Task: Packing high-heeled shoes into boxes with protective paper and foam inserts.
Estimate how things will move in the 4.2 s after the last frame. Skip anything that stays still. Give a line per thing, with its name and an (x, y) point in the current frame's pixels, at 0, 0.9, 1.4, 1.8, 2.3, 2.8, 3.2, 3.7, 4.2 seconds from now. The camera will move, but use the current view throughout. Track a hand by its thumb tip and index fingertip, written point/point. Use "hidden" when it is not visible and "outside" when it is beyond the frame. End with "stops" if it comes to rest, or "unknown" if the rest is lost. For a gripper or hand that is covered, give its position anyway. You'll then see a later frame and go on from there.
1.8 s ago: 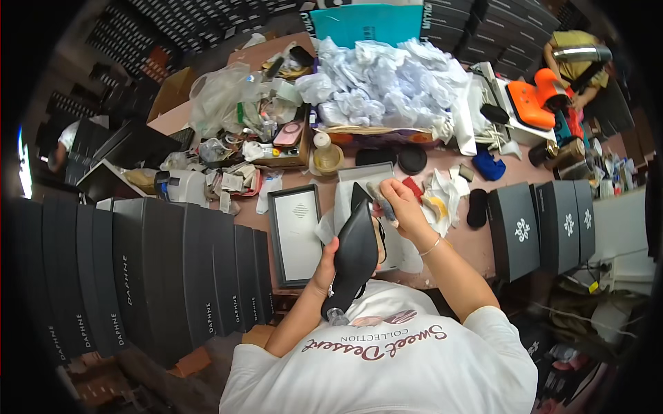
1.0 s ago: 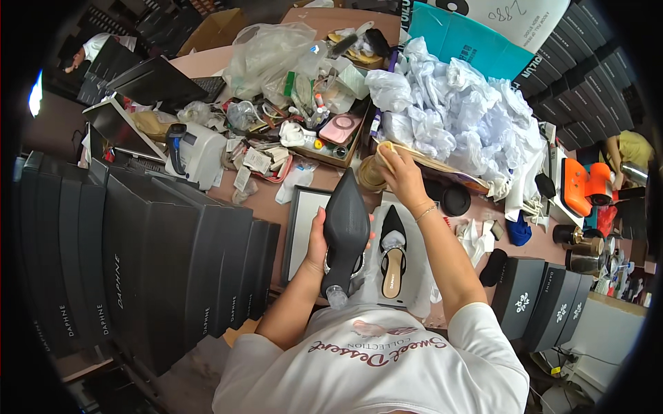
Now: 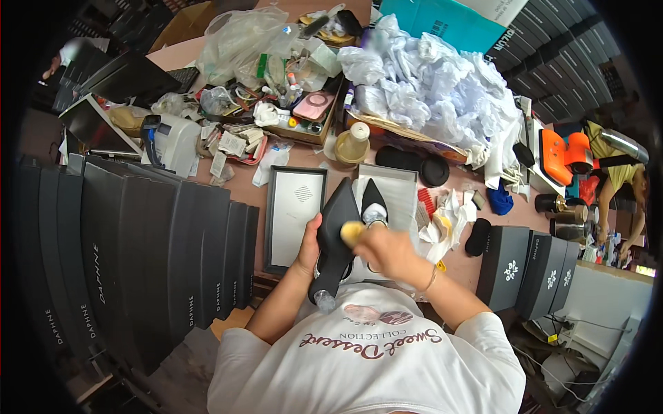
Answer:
black pointed high-heeled shoe with clear heel: (336, 240) (335, 267) (325, 255) (334, 236) (347, 243) (347, 268) (339, 256) (301, 234) (329, 247)
yellow-stained cleaning rag: (353, 233) (349, 260) (425, 236) stops
black oval polishing pad: (478, 237) (478, 237) (479, 232) (466, 216) (407, 195) (371, 214) (340, 265) (370, 298) (329, 292)
left hand: (316, 210)/(349, 213) (320, 236)/(358, 250) (319, 229)/(358, 247) (330, 204)/(362, 215) (335, 211)/(368, 221) (334, 243)/(364, 245) (313, 237)/(343, 233) (261, 219)/(303, 216) (300, 229)/(347, 236)
right hand: (357, 249)/(361, 239) (354, 276)/(355, 273) (458, 228)/(467, 222) (468, 227)/(477, 216) (412, 210)/(418, 192) (359, 252)/(367, 250) (348, 290)/(340, 285) (387, 318)/(378, 313) (352, 304)/(334, 301)

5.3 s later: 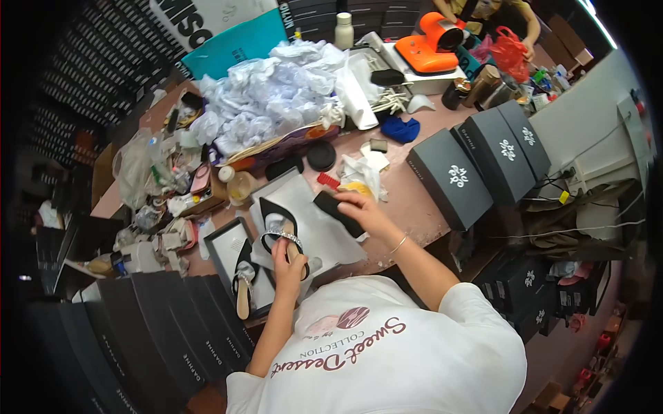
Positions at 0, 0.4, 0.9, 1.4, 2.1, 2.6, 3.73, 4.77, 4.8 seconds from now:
black pointed high-heeled shoe with clear heel: (281, 234) (299, 257) (299, 270) (281, 244) (288, 267) (275, 274) (285, 274) (247, 264) (242, 259)
black oval polishing pad: (337, 211) (306, 194) (290, 213) (322, 159) (262, 216) (277, 297) (271, 276) (323, 260) (321, 262)
left hand: (305, 256)/(287, 237) (277, 300)/(297, 275) (273, 249)/(292, 237) (256, 226)/(282, 210) (260, 252)/(287, 242) (244, 264)/(275, 247) (250, 264)/(274, 246) (255, 263)/(265, 258) (249, 260)/(257, 256)
right hand: (339, 206)/(333, 198) (313, 188)/(305, 180) (293, 212)/(289, 204) (326, 157)/(322, 148) (261, 221)/(268, 218) (294, 312)/(283, 308) (278, 274)/(272, 270) (327, 271)/(316, 268) (332, 268)/(320, 264)

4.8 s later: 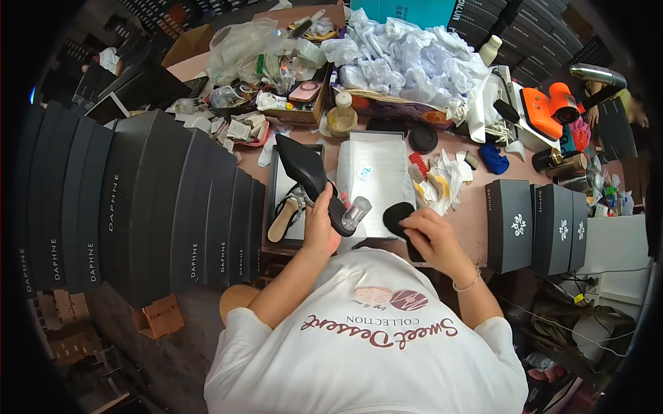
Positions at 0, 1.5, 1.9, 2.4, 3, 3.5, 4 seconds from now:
black pointed high-heeled shoe with clear heel: (288, 212) (288, 212) (288, 212) (298, 200) (346, 204) (351, 221) (323, 185)
black pointed high-heeled shoe with clear heel: (315, 181) (366, 212) (378, 211) (371, 188) stops
black oval polishing pad: (403, 224) (355, 207) (390, 155) (417, 204) (350, 205) (356, 174) (369, 239)
left hand: (326, 186)/(334, 187) (343, 204)/(371, 224) (352, 205)/(382, 228) (295, 222)/(286, 198) (341, 237)/(352, 219) (341, 234)/(360, 230) (306, 173)/(333, 175)
right hand: (409, 234)/(403, 225) (370, 224)/(367, 218) (404, 162)/(404, 158) (417, 193)/(416, 186) (361, 223)/(357, 211) (359, 181)/(361, 174) (363, 230)/(355, 224)

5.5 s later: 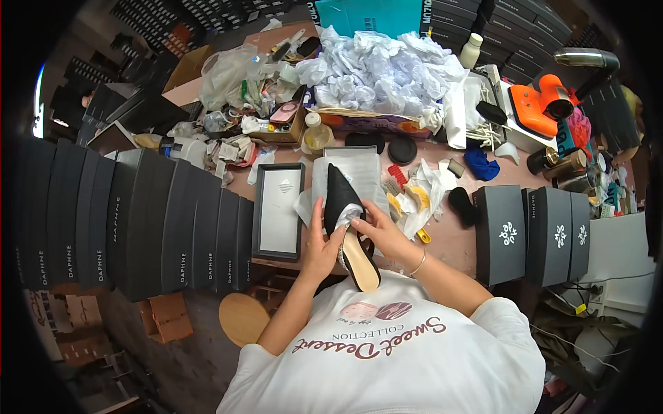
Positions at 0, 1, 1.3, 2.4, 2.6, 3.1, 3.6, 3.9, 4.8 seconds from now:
black pointed high-heeled shoe with clear heel: (346, 223) (269, 209) (297, 197) (362, 205) (362, 209) (284, 200) (283, 207) stops
black pointed high-heeled shoe with clear heel: hidden (340, 196) (377, 199) (403, 205) (440, 209) (424, 206) (428, 224) stops
white fabric shoe bag: (424, 195) (424, 195) (424, 195) (424, 195) (424, 195) (424, 195) (417, 150) (365, 181) (339, 216)
left hand: (344, 227)/(319, 197) (274, 226)/(269, 210) (299, 226)/(307, 200) (352, 204)/(381, 214) (347, 210)/(373, 210) (297, 214)/(289, 194) (366, 223)/(365, 206) (337, 183)/(343, 174) (295, 193)/(315, 185)
right hand: (352, 224)/(354, 203) (345, 228)/(352, 224) (367, 233)/(363, 222) (406, 231)/(386, 225) (427, 249)/(427, 245) (413, 221)/(416, 210) (440, 166)/(438, 156) (375, 217)/(373, 204) (390, 234)/(372, 219)

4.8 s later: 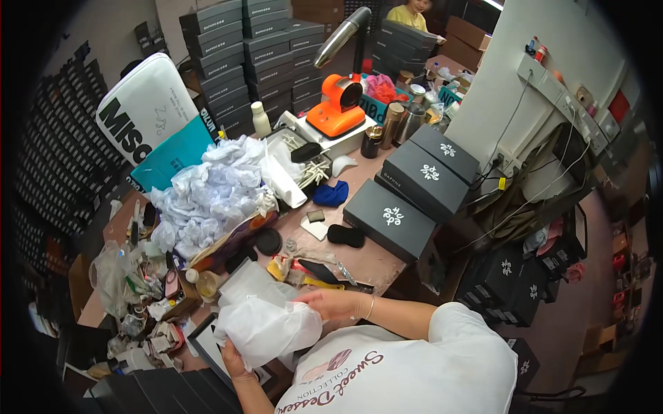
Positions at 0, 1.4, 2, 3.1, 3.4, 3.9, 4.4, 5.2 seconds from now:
black pointed high-heeled shoe with clear heel: (329, 275) (329, 275) (341, 277) (395, 348) (409, 365) (419, 354) hidden hidden
white fabric shoe bag: (267, 326) (264, 322) (268, 333) (337, 357) (384, 343) (391, 341) (388, 299) (360, 260)
left hand: (225, 335)/(233, 318) (240, 356)/(227, 343) (244, 370)/(238, 360) (383, 359)/(380, 356) (381, 350)/(376, 350) (381, 336)/(376, 337) (400, 338)/(407, 326) (285, 299)/(280, 293)
right hand: (307, 308)/(288, 309) (299, 318)/(297, 309) (373, 286)/(364, 273) (385, 361)/(379, 339) (404, 373)/(394, 343) (423, 338)/(399, 352) (385, 309)/(378, 298) (381, 284)/(370, 275)

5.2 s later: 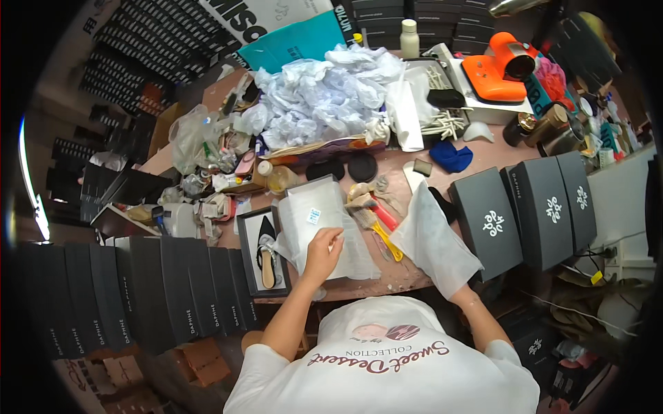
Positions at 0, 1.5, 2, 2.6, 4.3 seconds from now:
white fabric shoe bag: (407, 119) (407, 119) (407, 119) (411, 114) (258, 308)
left hand: (340, 236)/(340, 227) (313, 266)/(311, 259) (337, 243)/(337, 228) (405, 104)/(391, 97) (254, 333)/(253, 321)
right hand: (437, 274)/(435, 258) (327, 259)/(333, 240) (390, 189)/(400, 171) (423, 152)/(422, 145) (260, 318)/(270, 316)

